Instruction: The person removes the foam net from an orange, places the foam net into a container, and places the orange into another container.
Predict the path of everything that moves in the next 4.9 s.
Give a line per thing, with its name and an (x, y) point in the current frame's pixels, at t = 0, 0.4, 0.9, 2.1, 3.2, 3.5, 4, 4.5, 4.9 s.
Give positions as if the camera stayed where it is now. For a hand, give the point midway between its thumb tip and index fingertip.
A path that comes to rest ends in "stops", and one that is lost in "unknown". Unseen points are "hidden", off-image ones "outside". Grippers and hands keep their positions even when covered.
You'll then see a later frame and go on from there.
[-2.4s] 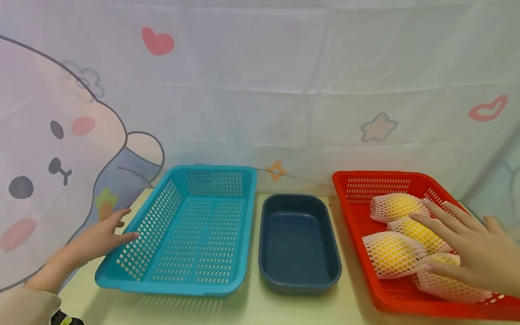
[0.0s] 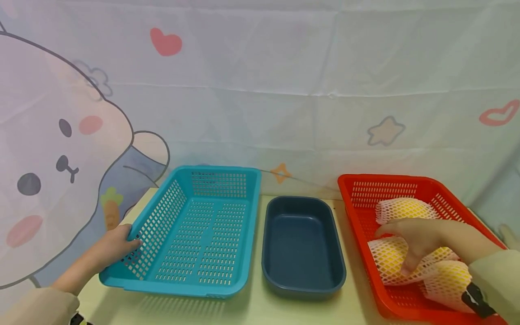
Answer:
yellow-orange citrus fruit: (396, 259) (396, 260) (394, 262) (395, 256) (403, 228) (402, 222) (396, 217) (390, 215) (386, 213)
white foam net: (396, 260) (396, 261) (394, 262) (395, 256) (400, 228) (399, 223) (394, 216) (388, 215) (383, 212)
right hand: (377, 250) (378, 253) (377, 257) (379, 248) (388, 223) (388, 217) (381, 212) (374, 211) (370, 209)

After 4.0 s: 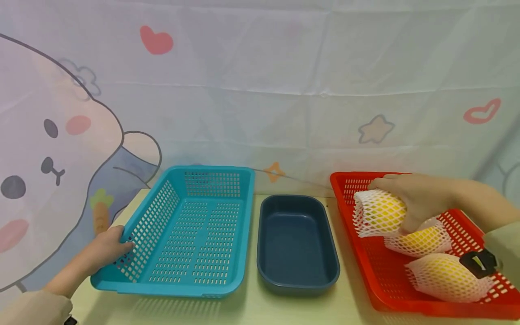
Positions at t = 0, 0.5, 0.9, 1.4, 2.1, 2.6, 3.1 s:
yellow-orange citrus fruit: (387, 213) (381, 212) (377, 209) (352, 209) (330, 212) (325, 214) (318, 217)
white foam net: (384, 213) (378, 212) (374, 209) (350, 210) (328, 212) (322, 215) (317, 217)
left hand: (138, 236) (138, 237) (138, 236) (138, 238) (139, 236) (141, 236) (145, 215)
right hand: (372, 209) (366, 208) (362, 207) (340, 207) (318, 208) (316, 210) (311, 212)

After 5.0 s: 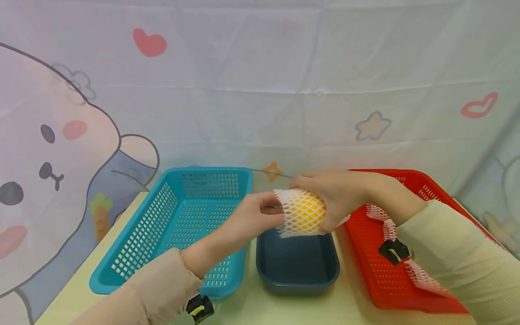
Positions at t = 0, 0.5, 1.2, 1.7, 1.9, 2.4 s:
yellow-orange citrus fruit: (307, 212) (305, 210) (298, 207) (296, 207) (296, 207) (286, 204)
white foam net: (306, 213) (303, 211) (297, 209) (294, 209) (295, 208) (299, 205)
left hand: (286, 209) (288, 207) (289, 207) (287, 210) (280, 209) (283, 198)
right hand: (299, 210) (298, 209) (291, 205) (287, 208) (288, 208) (296, 203)

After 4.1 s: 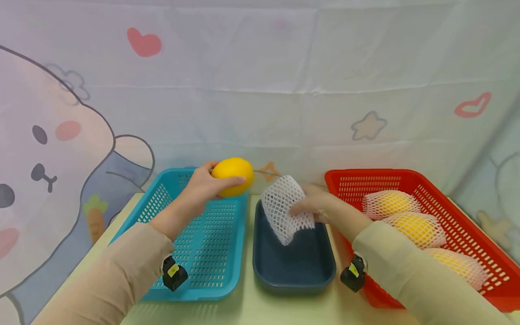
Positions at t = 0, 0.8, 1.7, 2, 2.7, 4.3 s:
yellow-orange citrus fruit: (232, 177) (215, 173) (222, 199) (223, 208) (219, 214) (209, 214)
white foam net: (287, 209) (275, 222) (278, 227) (277, 228) (282, 230) (282, 230)
left hand: (234, 170) (218, 168) (226, 194) (228, 201) (223, 204) unknown
right hand: (283, 202) (276, 219) (284, 214) (283, 212) (286, 208) (316, 185)

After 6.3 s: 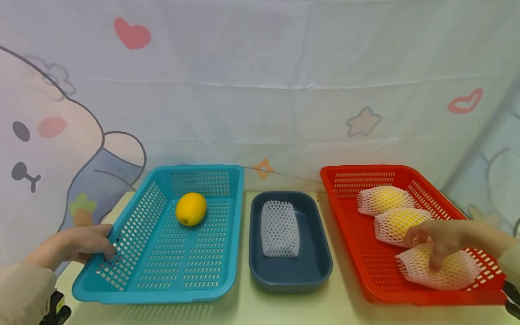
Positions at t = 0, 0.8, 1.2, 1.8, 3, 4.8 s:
yellow-orange citrus fruit: (438, 265) (434, 263) (433, 264) (434, 265) (407, 214) (316, 203)
white foam net: (438, 266) (432, 265) (430, 266) (431, 266) (404, 215) (312, 204)
right hand: (408, 250) (412, 263) (410, 264) (406, 260) (389, 213) (305, 204)

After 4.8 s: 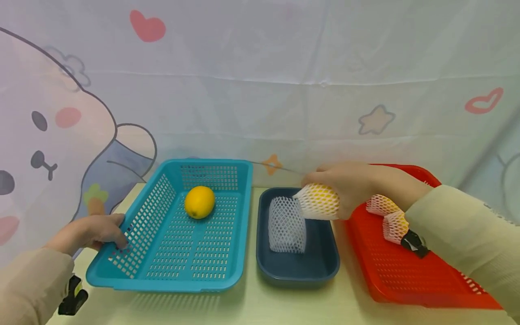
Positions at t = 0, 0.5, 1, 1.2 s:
yellow-orange citrus fruit: (325, 200) (315, 201) stops
white foam net: (321, 201) (312, 202) stops
right hand: (314, 200) (306, 202) stops

